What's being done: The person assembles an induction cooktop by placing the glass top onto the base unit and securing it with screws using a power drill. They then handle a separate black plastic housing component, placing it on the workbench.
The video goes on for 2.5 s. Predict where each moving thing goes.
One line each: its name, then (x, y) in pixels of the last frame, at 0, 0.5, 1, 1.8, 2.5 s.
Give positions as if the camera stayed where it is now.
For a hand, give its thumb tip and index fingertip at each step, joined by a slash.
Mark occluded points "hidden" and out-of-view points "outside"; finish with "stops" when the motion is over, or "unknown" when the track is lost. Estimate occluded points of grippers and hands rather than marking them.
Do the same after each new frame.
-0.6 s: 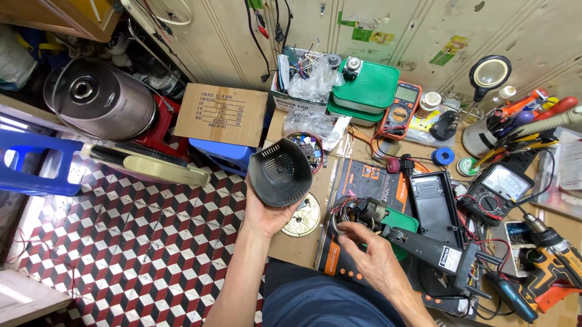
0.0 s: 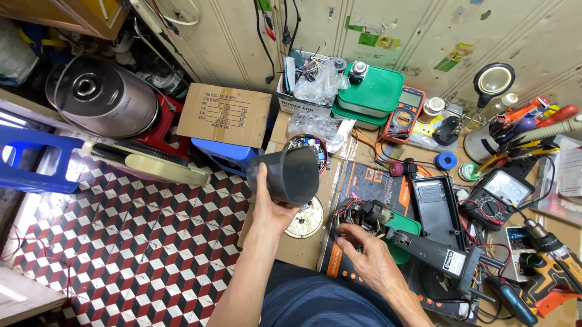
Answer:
black plastic vented housing: (286, 176) (283, 175) (312, 190) (315, 190) (405, 161)
left hand: (261, 166)/(281, 176) (294, 180)/(253, 174) (328, 219)/(277, 176) (320, 215)/(287, 176) (380, 188)/(362, 157)
right hand: (340, 242)/(338, 230) (345, 237)/(345, 223) (330, 215)/(346, 178) (325, 219)/(345, 181) (455, 191)/(433, 170)

